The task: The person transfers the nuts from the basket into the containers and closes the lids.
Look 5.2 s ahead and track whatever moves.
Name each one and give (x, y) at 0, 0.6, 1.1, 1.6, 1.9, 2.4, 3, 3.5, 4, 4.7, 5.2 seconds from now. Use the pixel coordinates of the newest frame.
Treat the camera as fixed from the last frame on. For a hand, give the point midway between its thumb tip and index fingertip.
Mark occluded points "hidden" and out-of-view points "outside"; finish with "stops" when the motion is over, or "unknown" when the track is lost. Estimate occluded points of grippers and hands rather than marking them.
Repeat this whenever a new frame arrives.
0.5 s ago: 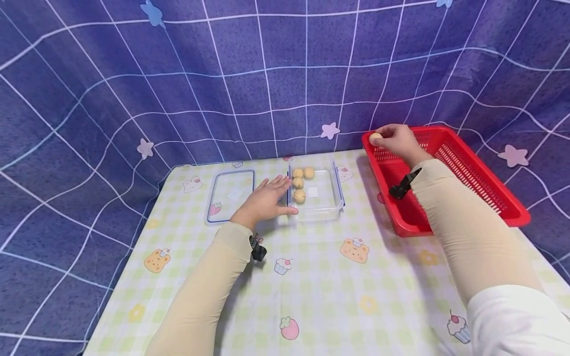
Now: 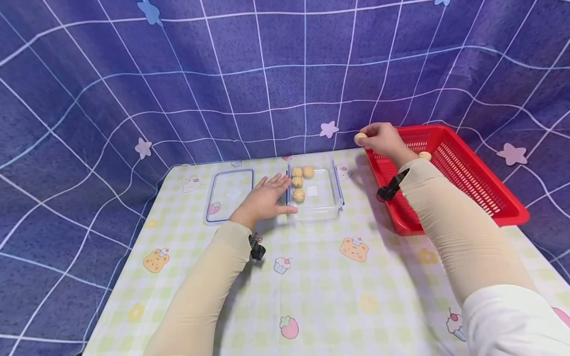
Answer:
tan walnut: (360, 138) (346, 143) (335, 147) (325, 150) (321, 154) (313, 161) (308, 170) (307, 174) (307, 177) stops
right hand: (352, 138) (339, 142) (328, 147) (318, 151) (313, 153) (306, 161) (300, 168) (301, 173) (300, 177) stops

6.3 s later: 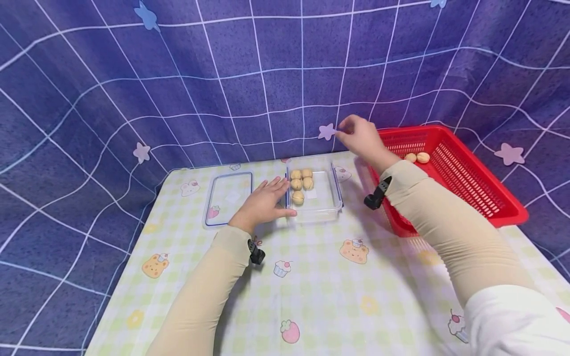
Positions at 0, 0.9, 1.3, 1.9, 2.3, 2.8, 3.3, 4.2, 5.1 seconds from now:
tan walnut: (410, 158) (410, 158) (410, 158) (410, 158) (406, 159) (404, 154) (402, 143) (386, 132) (359, 132)
right hand: (333, 130) (394, 120) (406, 130) (404, 147) (399, 158) (397, 154) (393, 141) (379, 130) (352, 130)

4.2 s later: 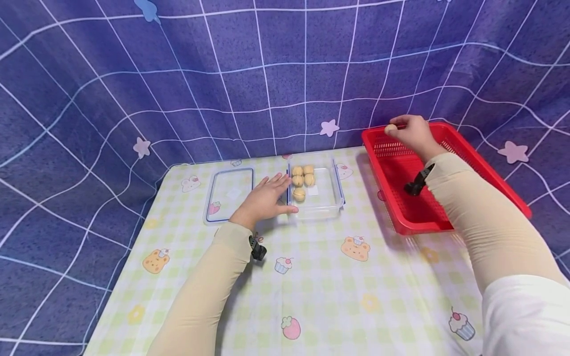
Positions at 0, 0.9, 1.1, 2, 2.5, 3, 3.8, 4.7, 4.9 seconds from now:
tan walnut: (390, 130) (363, 129) (353, 132) (325, 145) (316, 153) (311, 166) (310, 184) (308, 188) (310, 191)
right hand: (382, 127) (355, 127) (345, 130) (318, 143) (308, 152) (304, 166) (304, 183) (303, 186) (303, 178)

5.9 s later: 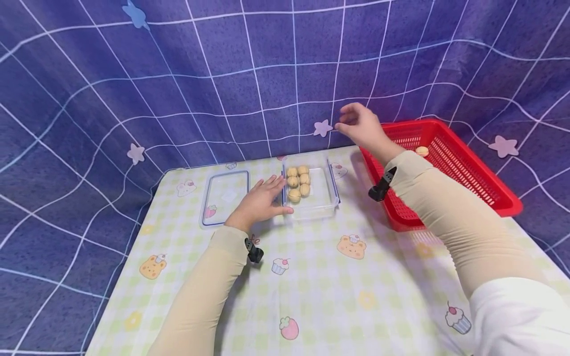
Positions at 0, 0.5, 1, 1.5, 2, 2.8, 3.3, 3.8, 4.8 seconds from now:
tan walnut: (422, 151) (422, 151) (422, 151) (422, 151) (422, 151) (414, 154) (412, 152) (407, 145) (378, 132)
right hand: (333, 119) (377, 105) (407, 117) (420, 132) (413, 144) (409, 153) (407, 154) (401, 146) (371, 131)

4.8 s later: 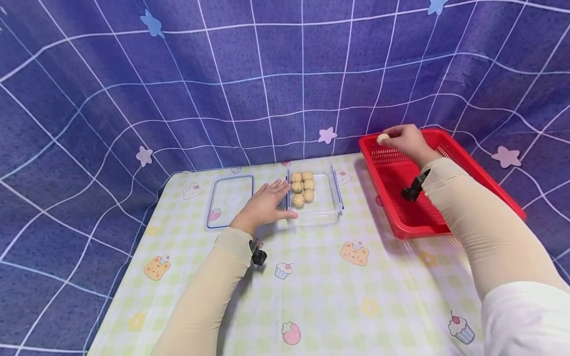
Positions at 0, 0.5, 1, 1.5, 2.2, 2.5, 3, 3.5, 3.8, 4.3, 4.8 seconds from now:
tan walnut: (383, 139) (368, 138) (358, 142) (346, 146) (333, 155) (331, 159) (326, 167) (317, 175) (314, 182) (308, 196) (308, 201)
right hand: (375, 138) (361, 137) (349, 140) (338, 145) (326, 155) (324, 159) (319, 167) (310, 174) (306, 181) (303, 195) (303, 201)

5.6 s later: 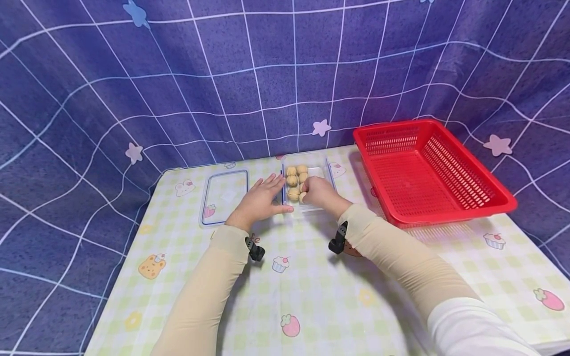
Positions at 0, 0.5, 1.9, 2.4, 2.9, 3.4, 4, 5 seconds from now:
clear plastic lid with blue rim: (224, 197) (224, 197) (224, 197) (224, 197) (226, 199) (225, 197) (231, 181) (278, 166)
right hand: (299, 197) (315, 179) (279, 162) (247, 171) (246, 201) (247, 197) (254, 183) (299, 162)

